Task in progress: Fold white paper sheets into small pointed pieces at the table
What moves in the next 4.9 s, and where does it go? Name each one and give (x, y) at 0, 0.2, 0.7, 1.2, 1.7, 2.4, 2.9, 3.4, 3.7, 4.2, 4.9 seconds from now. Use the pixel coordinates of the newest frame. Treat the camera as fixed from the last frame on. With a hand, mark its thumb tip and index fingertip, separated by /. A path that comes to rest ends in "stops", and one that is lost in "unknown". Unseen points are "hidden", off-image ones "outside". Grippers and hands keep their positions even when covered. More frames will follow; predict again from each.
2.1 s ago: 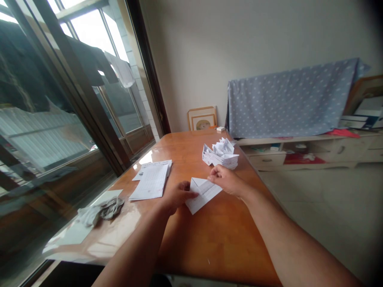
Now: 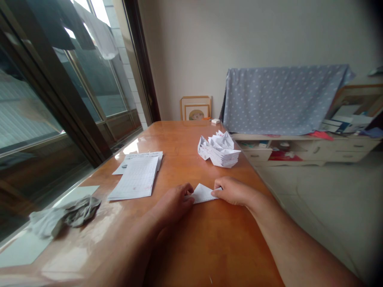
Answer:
left hand: (191, 200)/(194, 196) (192, 198)/(197, 196) (199, 203)/(206, 208) (201, 203)/(211, 206) (199, 203)/(211, 203) (200, 204)/(208, 205) (200, 204)/(212, 204) (199, 203)/(209, 207) (199, 204)/(210, 207) (189, 204)/(202, 205) (181, 201)/(196, 201)
right hand: (213, 194)/(217, 194) (213, 194)/(217, 194) (213, 194)/(218, 195) (213, 193)/(218, 194) (215, 191)/(219, 191) (215, 198)/(210, 199) (214, 211)/(210, 197) (231, 204)/(227, 196) (215, 210)/(207, 207) (213, 212)/(204, 204) (208, 215)/(200, 207)

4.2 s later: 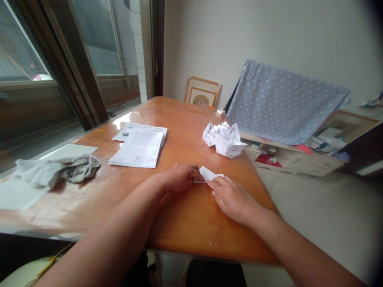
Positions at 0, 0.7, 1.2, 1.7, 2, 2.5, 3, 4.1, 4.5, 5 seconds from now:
left hand: (193, 181)/(205, 185) (185, 178)/(199, 180) (186, 179)/(199, 181) (189, 179)/(199, 181) stops
right hand: (216, 192)/(207, 183) (211, 193)/(203, 185) (206, 192)/(197, 185) (201, 192)/(190, 184) (207, 191)/(197, 186) (209, 187)/(198, 184) (220, 186)/(211, 184) (236, 185)/(224, 183) (237, 185)/(225, 183) (237, 178)/(229, 178)

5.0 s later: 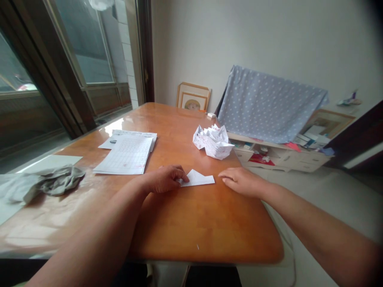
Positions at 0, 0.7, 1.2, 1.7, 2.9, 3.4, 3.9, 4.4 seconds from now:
folded white paper piece: (196, 179) (195, 178) (195, 179) (194, 180) (195, 162) (193, 166) stops
left hand: (178, 185)/(188, 185) (186, 177)/(187, 177) (186, 182)/(182, 181) (183, 182)/(185, 180) (194, 163)/(194, 171) (190, 167)/(188, 163) stops
right hand: (224, 179)/(218, 180) (210, 169)/(206, 162) (209, 170)/(204, 162) (211, 178)/(201, 169) (203, 165)/(199, 168) (200, 169)/(202, 177) (199, 170)/(202, 177) (200, 169)/(198, 174)

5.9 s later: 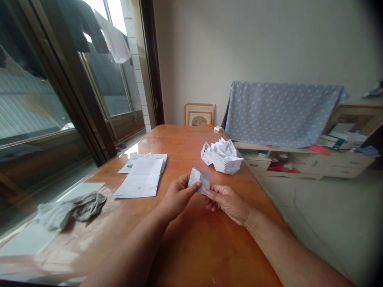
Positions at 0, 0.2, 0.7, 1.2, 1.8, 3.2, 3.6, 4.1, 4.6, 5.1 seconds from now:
folded white paper piece: (200, 180) (201, 183) (203, 190) (203, 195) (203, 197) (198, 180) (203, 193) (202, 197) (203, 197) (204, 184)
left hand: (201, 183)/(201, 186) (201, 185)/(198, 184) (201, 192)/(205, 191) (204, 186)/(204, 196) (199, 182)/(198, 196) (195, 182)/(194, 184) (203, 191)/(203, 193) (205, 188)/(201, 196) (199, 185)/(198, 197) (204, 184)/(203, 189)
right hand: (208, 191)/(205, 198) (206, 193)/(204, 199) (208, 194)/(213, 183) (211, 191)/(211, 195) (210, 189)/(210, 187) (213, 192)/(203, 178) (211, 192)/(208, 186) (212, 193)/(211, 197) (211, 190)/(211, 189) (210, 186)/(206, 178)

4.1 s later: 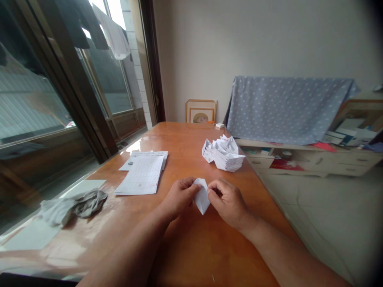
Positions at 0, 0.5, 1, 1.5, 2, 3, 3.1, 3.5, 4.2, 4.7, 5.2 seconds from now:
folded white paper piece: (202, 195) (203, 195) (204, 182) (206, 182) (203, 189) (207, 196) (208, 196) (209, 198) (208, 198) stops
left hand: (205, 186)/(201, 194) (199, 183)/(198, 195) (203, 182)/(203, 187) (204, 184)/(202, 178) (203, 182)/(199, 188) (193, 187)/(196, 184) (192, 190)/(196, 188) (196, 198)/(202, 200) (197, 201)/(203, 205) (194, 202)/(201, 204) (193, 202)/(199, 206)
right hand: (212, 191)/(211, 195) (211, 188)/(211, 187) (210, 184)/(207, 175) (208, 184)/(201, 179) (211, 183)/(207, 185) (216, 188)/(216, 191) (217, 188)/(219, 192) (218, 191)/(221, 194) (218, 203)/(207, 195) (215, 210)/(207, 200) (215, 211)/(207, 202)

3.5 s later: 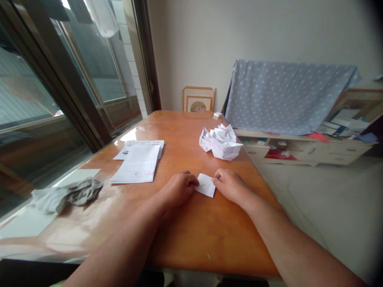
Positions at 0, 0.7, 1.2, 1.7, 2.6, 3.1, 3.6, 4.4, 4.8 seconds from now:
left hand: (193, 186)/(198, 188) (193, 188)/(199, 192) (190, 189)/(197, 191) (189, 189)/(195, 193) (195, 184)/(202, 183) (195, 187)/(207, 181) (194, 185)/(200, 176) (194, 185)/(202, 176) (199, 190)/(212, 190)
right hand: (214, 179)/(217, 181) (214, 189)/(203, 182) (211, 196)/(202, 187) (210, 197)/(203, 189) (205, 202)/(202, 184) (205, 206)/(205, 182) (206, 206)/(205, 185) (215, 191)/(205, 181) (216, 185)/(207, 181)

